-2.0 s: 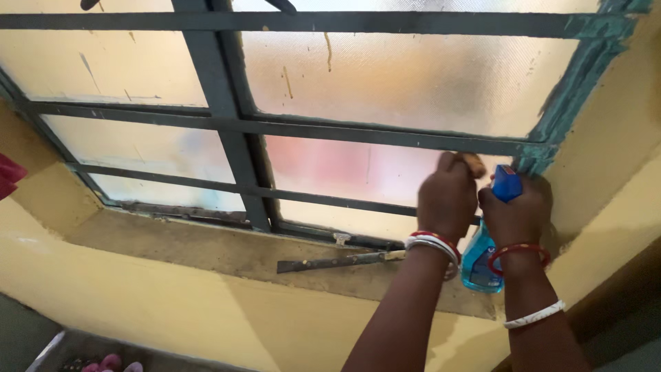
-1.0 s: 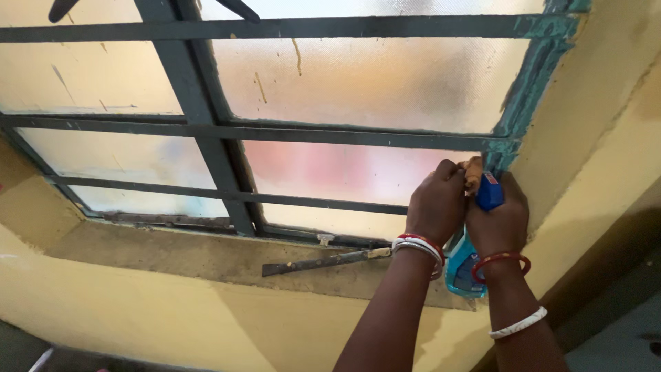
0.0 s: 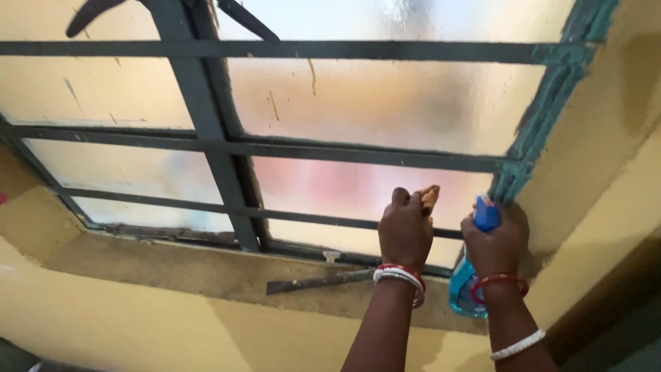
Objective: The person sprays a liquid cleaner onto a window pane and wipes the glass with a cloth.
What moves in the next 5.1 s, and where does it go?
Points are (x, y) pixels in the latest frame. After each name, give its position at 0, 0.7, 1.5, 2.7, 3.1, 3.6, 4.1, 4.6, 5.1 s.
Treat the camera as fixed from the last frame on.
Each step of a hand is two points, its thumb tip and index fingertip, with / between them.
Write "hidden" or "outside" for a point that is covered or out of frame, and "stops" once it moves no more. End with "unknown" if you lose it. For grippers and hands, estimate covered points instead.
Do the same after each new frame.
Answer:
blue spray bottle of glass cleaner: (470, 269) (369, 244) (308, 229) (312, 230) (328, 190) (402, 67) (441, 45) (527, 34) (566, 31)
orange-brown cloth: (429, 197) (335, 171) (270, 170) (281, 161) (273, 80) outside outside outside outside
left hand: (427, 215)/(420, 196) (332, 180)/(327, 169) (267, 176)/(263, 168) (278, 177)/(276, 178) (271, 97)/(267, 96) outside outside outside outside
right hand: (468, 214)/(478, 205) (358, 199)/(369, 189) (301, 183)/(313, 175) (300, 179)/(312, 170) (317, 133)/(333, 120) outside outside outside outside

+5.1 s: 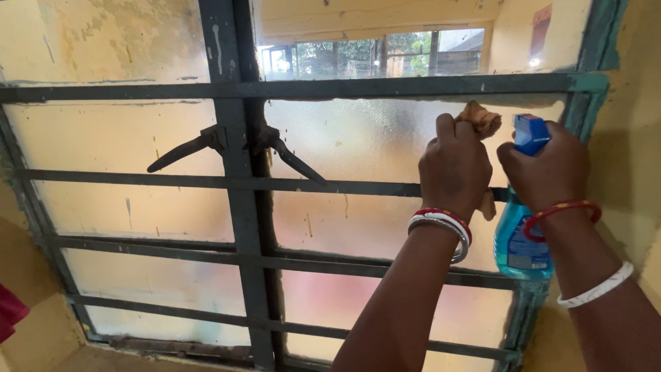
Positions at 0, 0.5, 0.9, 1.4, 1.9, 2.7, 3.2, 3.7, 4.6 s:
blue spray bottle of glass cleaner: (524, 212) (536, 219) (543, 226) (542, 232) (540, 233) (540, 235) (541, 234) (542, 236) (533, 233)
orange-brown cloth: (479, 122) (539, 116) (546, 117) (554, 123) (569, 119) (560, 115) (552, 130) (537, 141) (508, 143)
left hand: (474, 141)/(467, 137) (521, 141)/(516, 124) (530, 138)/(524, 125) (544, 142)/(541, 122) (553, 134)/(550, 117) (540, 124)/(535, 119) (534, 144)/(535, 130) (524, 174)/(516, 154) (506, 171)/(494, 156)
right hand: (505, 147)/(520, 140) (527, 149)/(542, 142) (540, 160)/(552, 151) (535, 165)/(549, 160) (532, 163)/(550, 159) (524, 165)/(543, 159) (527, 167)/(547, 167) (533, 172)/(545, 167) (511, 168)/(529, 164)

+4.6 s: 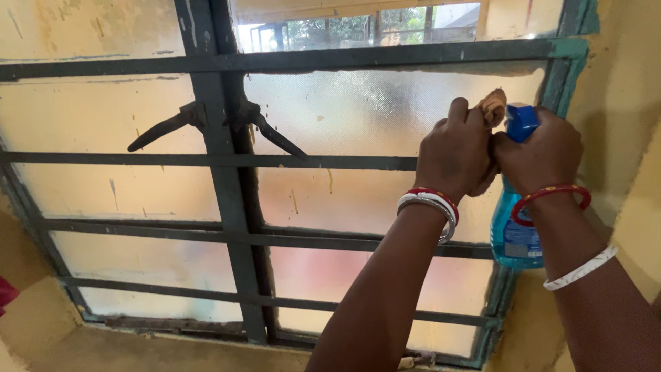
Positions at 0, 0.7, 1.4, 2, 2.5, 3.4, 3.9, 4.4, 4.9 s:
blue spray bottle of glass cleaner: (517, 203) (417, 198) (361, 185) (356, 196) (337, 186) (311, 188) (302, 184) (304, 189) (303, 189)
orange-brown cloth: (493, 110) (386, 102) (335, 86) (307, 95) (290, 86) (285, 105) (282, 90) (293, 105) (283, 91)
left hand: (490, 140)/(478, 125) (386, 141)/(374, 116) (338, 110)/(322, 93) (307, 102)/(294, 88) (294, 105)/(277, 81) (287, 120)/(277, 94) (276, 102)/(271, 94) (288, 120)/(285, 107) (277, 107)/(272, 86)
right hand: (496, 137)/(515, 132) (397, 138)/(416, 138) (344, 123)/(357, 124) (339, 135)/(351, 131) (311, 127)/(326, 123) (290, 136)/(304, 132) (284, 127)/(294, 132) (288, 133)/(300, 138) (282, 134)/(297, 134)

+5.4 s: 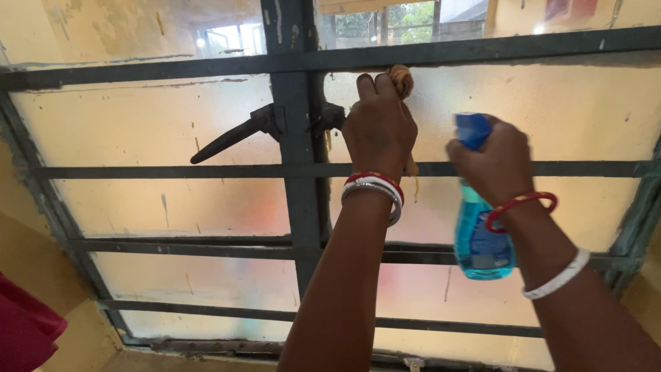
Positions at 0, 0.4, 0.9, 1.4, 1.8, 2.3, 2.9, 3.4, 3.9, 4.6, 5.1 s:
blue spray bottle of glass cleaner: (481, 209) (542, 209) (573, 206) outside outside outside outside outside outside (584, 205) (509, 198)
orange-brown cloth: (401, 84) (453, 73) (534, 75) (638, 66) (650, 69) outside outside outside outside (556, 103) (470, 94)
left hand: (398, 99)/(385, 89) (444, 91)/(429, 70) (521, 99)/(513, 79) (614, 92)/(606, 81) (628, 92)/(617, 80) outside outside outside (647, 144)/(647, 101) (547, 120)/(539, 93) (470, 124)/(448, 97)
right hand: (454, 145)/(465, 143) (521, 140)/(530, 127) (555, 132)/(561, 125) outside outside outside outside outside (651, 120)/outside (559, 134)/(567, 110) (480, 128)/(494, 119)

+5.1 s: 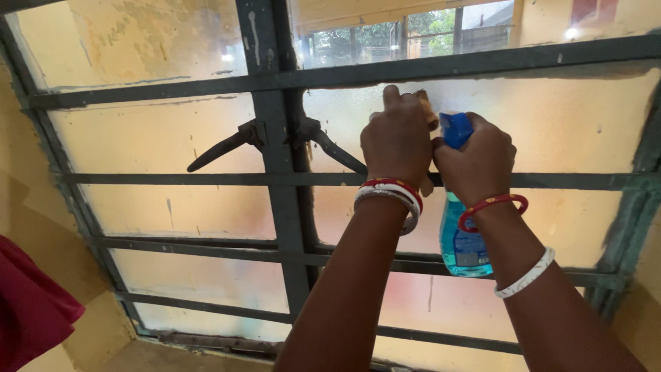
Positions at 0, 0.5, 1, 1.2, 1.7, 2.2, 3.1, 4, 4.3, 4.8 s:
blue spray bottle of glass cleaner: (464, 209) (431, 200) (468, 199) (480, 200) (544, 206) (629, 205) outside (637, 224) (585, 223) (483, 216)
orange-brown cloth: (427, 112) (390, 108) (383, 109) (389, 107) (445, 86) (531, 80) outside (600, 145) (558, 150) (460, 140)
left hand: (428, 139)/(406, 115) (396, 125)/(374, 112) (392, 110)/(368, 114) (393, 104)/(374, 108) (436, 107)/(432, 101) (526, 102)/(511, 90) (656, 137)/(648, 119) (608, 143)/(584, 133) (558, 150)/(540, 138) (450, 160)/(443, 128)
right hand: (435, 143)/(451, 135) (404, 134)/(418, 129) (445, 131)/(460, 128) (459, 130)/(475, 123) (521, 133)/(530, 135) (609, 125)/(631, 120) (653, 140)/outside (622, 148)/(645, 142) (564, 151)/(588, 135) (458, 147)/(476, 139)

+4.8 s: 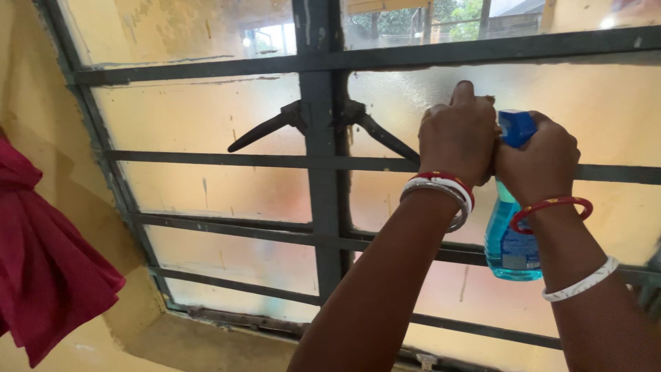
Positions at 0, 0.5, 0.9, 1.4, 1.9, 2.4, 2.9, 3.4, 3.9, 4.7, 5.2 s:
blue spray bottle of glass cleaner: (514, 209) (469, 203) (477, 178) (553, 136) (623, 62) (619, 60) (620, 63) (629, 56) outside outside outside
orange-brown cloth: (497, 130) (438, 112) (433, 87) outside outside outside outside outside outside outside outside
left hand: (485, 151)/(479, 117) (440, 136)/(437, 111) (425, 97)/(416, 83) (480, 4)/outside outside outside outside outside outside outside outside
right hand: (493, 137)/(511, 130) (449, 144)/(464, 130) (459, 110)/(474, 103) (531, 42)/(548, 30) outside outside outside outside outside outside outside

